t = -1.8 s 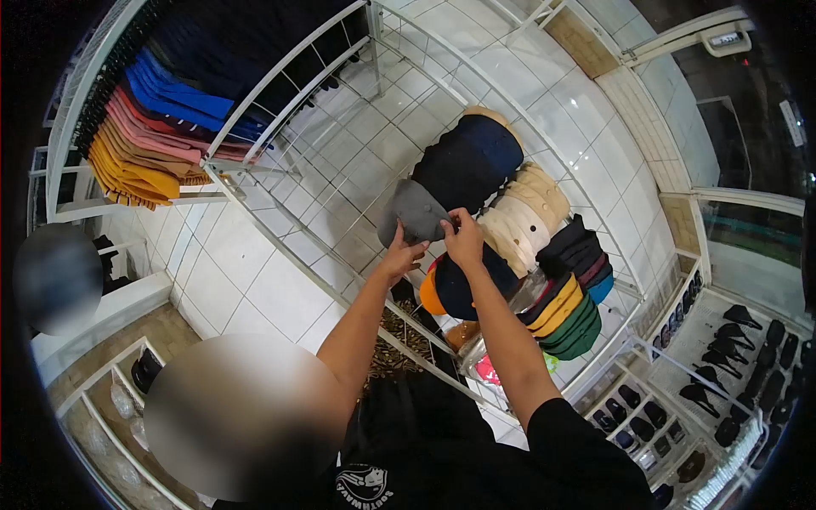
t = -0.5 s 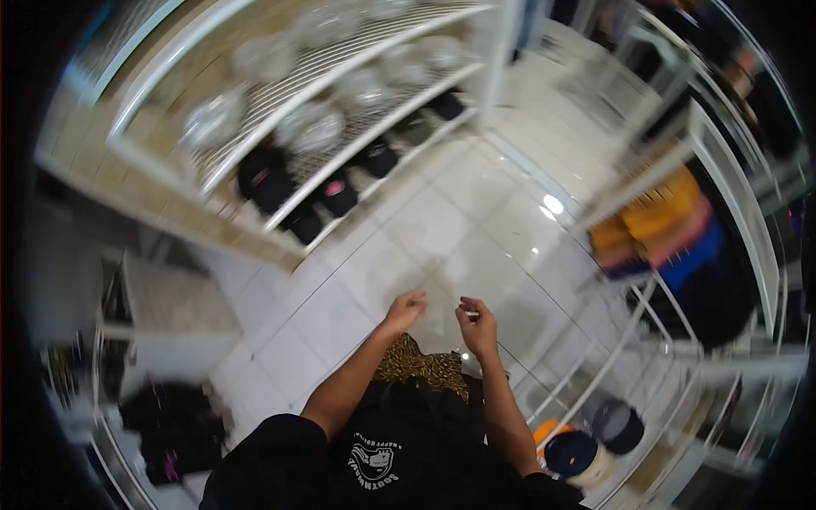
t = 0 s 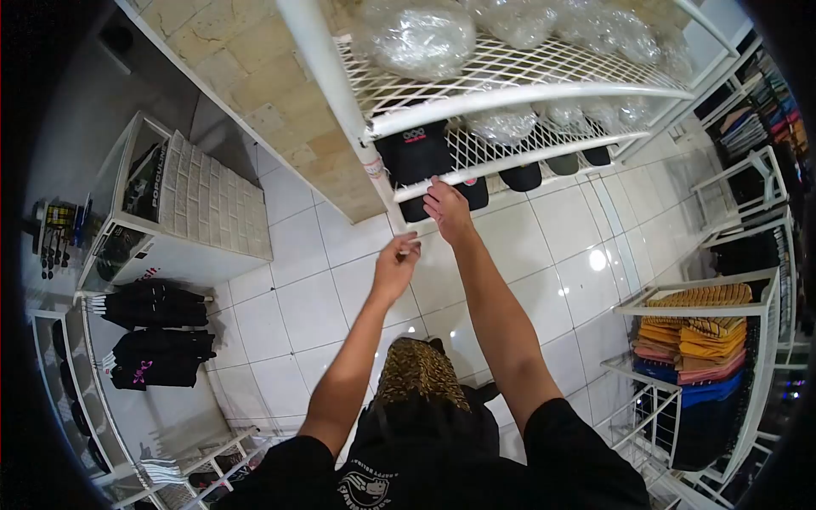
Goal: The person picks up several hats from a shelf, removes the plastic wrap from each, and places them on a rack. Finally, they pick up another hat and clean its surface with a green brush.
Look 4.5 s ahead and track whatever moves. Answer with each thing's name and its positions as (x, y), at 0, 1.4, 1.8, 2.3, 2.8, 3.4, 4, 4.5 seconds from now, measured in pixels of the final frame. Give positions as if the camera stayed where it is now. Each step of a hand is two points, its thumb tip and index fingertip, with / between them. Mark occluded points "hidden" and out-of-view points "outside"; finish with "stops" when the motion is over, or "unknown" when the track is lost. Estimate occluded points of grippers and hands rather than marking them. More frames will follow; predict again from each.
black cap with red and white lettering: (414, 150) (490, 243) (587, 279) (606, 431) (587, 501) (578, 469) (579, 474) (574, 479)
left hand: (415, 248)/(415, 232) (457, 281)/(456, 252) (545, 309)/(529, 275) (595, 418)/(601, 405) (608, 491)/(613, 487) (579, 484)/(581, 470) (584, 485)/(587, 477) (608, 386)/(603, 380)
right hand: (436, 174)/(432, 177) (496, 269)/(510, 226) (598, 280)/(595, 266) (608, 468)/(626, 466) outside (593, 490)/(600, 491) (587, 494)/(598, 497) (619, 426)/(626, 421)

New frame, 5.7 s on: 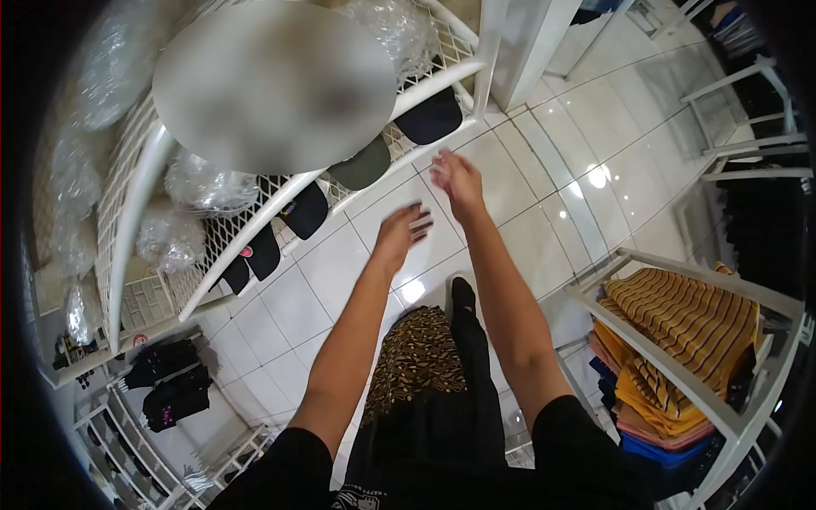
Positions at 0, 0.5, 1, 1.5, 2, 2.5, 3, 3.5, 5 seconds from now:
black cap with small pale lettering: (428, 115) (428, 111) (448, 211) (469, 467) outside outside (500, 498) (507, 499) hidden
left hand: (414, 205)/(422, 201) (414, 174)/(418, 170) (373, 223)/(362, 210) (447, 476)/(459, 461) outside outside (495, 505)/(498, 487) (504, 503)/(501, 492) (318, 350)/(331, 340)
right hand: (444, 146)/(438, 152) (433, 107)/(435, 112) (488, 259)/(485, 248) (480, 463)/(515, 444) outside outside outside outside (345, 338)/(346, 328)

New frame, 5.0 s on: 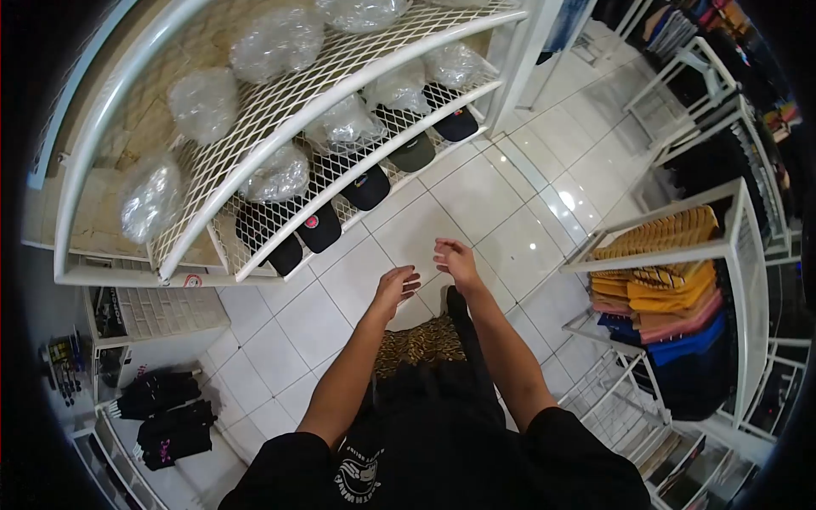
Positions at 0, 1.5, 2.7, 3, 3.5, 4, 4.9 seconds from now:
olive green cap: (411, 149) (477, 223) (568, 497) (561, 470) (562, 464) stops
left hand: (408, 268)/(414, 267) (460, 241)/(461, 231) (577, 478)/(576, 473) (569, 453)/(569, 444) (557, 475)/(557, 456) (558, 470)/(555, 461) (332, 332)/(341, 324)
right hand: (438, 243)/(435, 240) (501, 256)/(496, 252) outside (564, 491)/(574, 490) (561, 483)/(562, 485) (555, 482)/(559, 487) (378, 337)/(382, 329)

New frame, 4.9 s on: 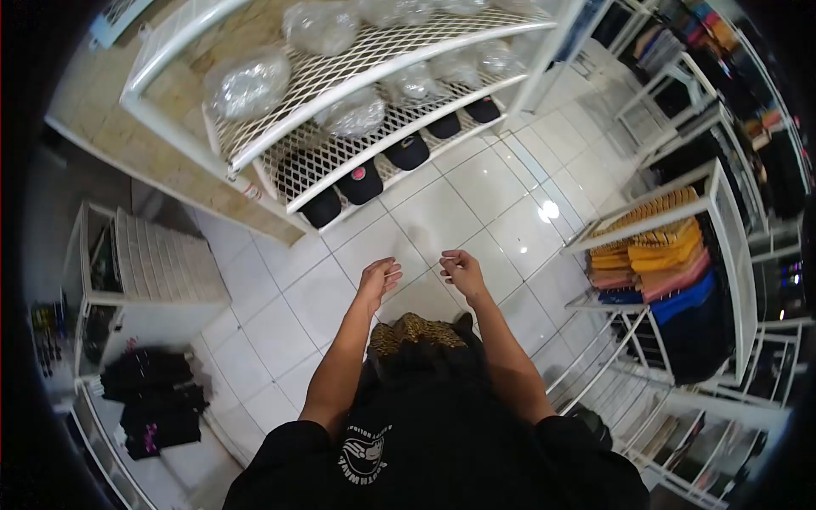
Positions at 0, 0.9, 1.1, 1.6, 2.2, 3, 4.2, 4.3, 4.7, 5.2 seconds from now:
black cap with yellow and blue logo: (407, 150) (412, 150) (414, 147) (468, 191) (604, 350) (589, 417) (579, 421) stops
left hand: (390, 259)/(395, 257) (427, 200)/(429, 204) (423, 204)/(424, 209) (455, 206)/(453, 200) (584, 318)/(590, 309) (582, 420)/(580, 408) (554, 385)/(550, 383) (525, 357)/(522, 356) (384, 282)/(390, 279) (363, 247)/(368, 247)
right hand: (442, 257)/(443, 253) (416, 157)/(417, 162) (425, 159)/(421, 163) (484, 231)/(478, 234) (622, 371)/(628, 366) (587, 425)/(588, 427) (560, 399)/(565, 394) (546, 382)/(551, 376) (436, 299)/(436, 291) (382, 218)/(379, 219)

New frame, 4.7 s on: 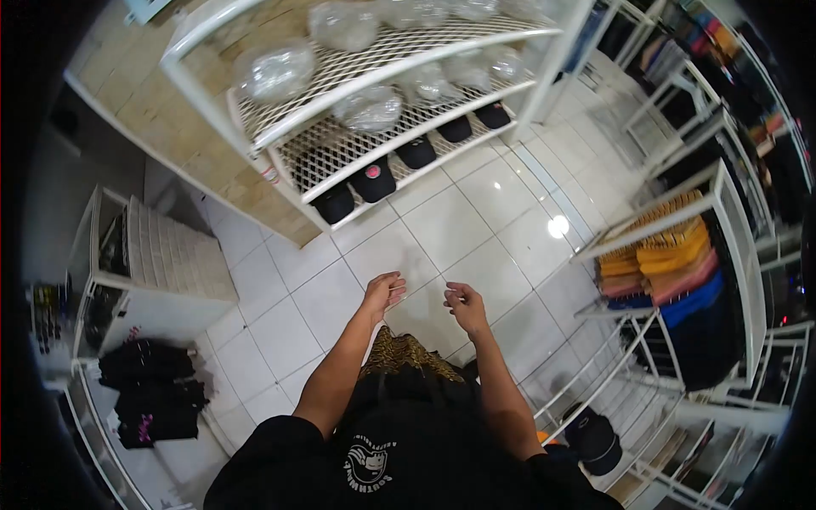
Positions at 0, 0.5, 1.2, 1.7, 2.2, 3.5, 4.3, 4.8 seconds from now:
black cap with round pink logo: (372, 177) (372, 177) (386, 182) (445, 212) (563, 370) (597, 427) stops
left hand: (395, 273)/(400, 271) (375, 241)/(380, 241) (389, 246)/(394, 250) (418, 233)/(420, 225) (538, 330)/(551, 324) (596, 429)/(587, 414) (531, 366)/(526, 367) (353, 261)/(360, 262)
right hand: (446, 290)/(446, 283) (395, 214)/(391, 216) (402, 202)/(400, 205) (455, 253)/(454, 255) (588, 393)/(593, 383) (596, 440)/(597, 442) (545, 385)/(549, 382) (377, 252)/(376, 252)

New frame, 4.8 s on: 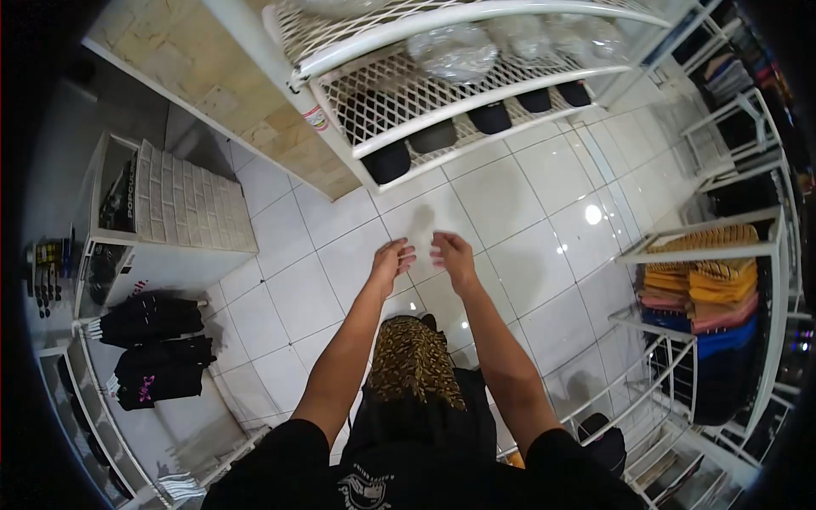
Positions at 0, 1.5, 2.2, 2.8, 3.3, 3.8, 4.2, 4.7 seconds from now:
black cap with orange lettering: (384, 156) (607, 366) (618, 441) (603, 437) stops
left hand: (403, 238)/(411, 239) (591, 351)/(596, 337) (616, 451)/(619, 438) (613, 444)/(606, 433) (617, 442)/(609, 434) (611, 296)/(601, 293) (600, 246)/(594, 243) (636, 406)/(628, 400)
right hand: (437, 233)/(434, 231) (635, 400)/(653, 398) (627, 456)/(626, 456) (614, 457)/(616, 460) (604, 457)/(614, 457) (645, 359)/(652, 350) (645, 297)/(648, 285) (605, 448)/(609, 445)

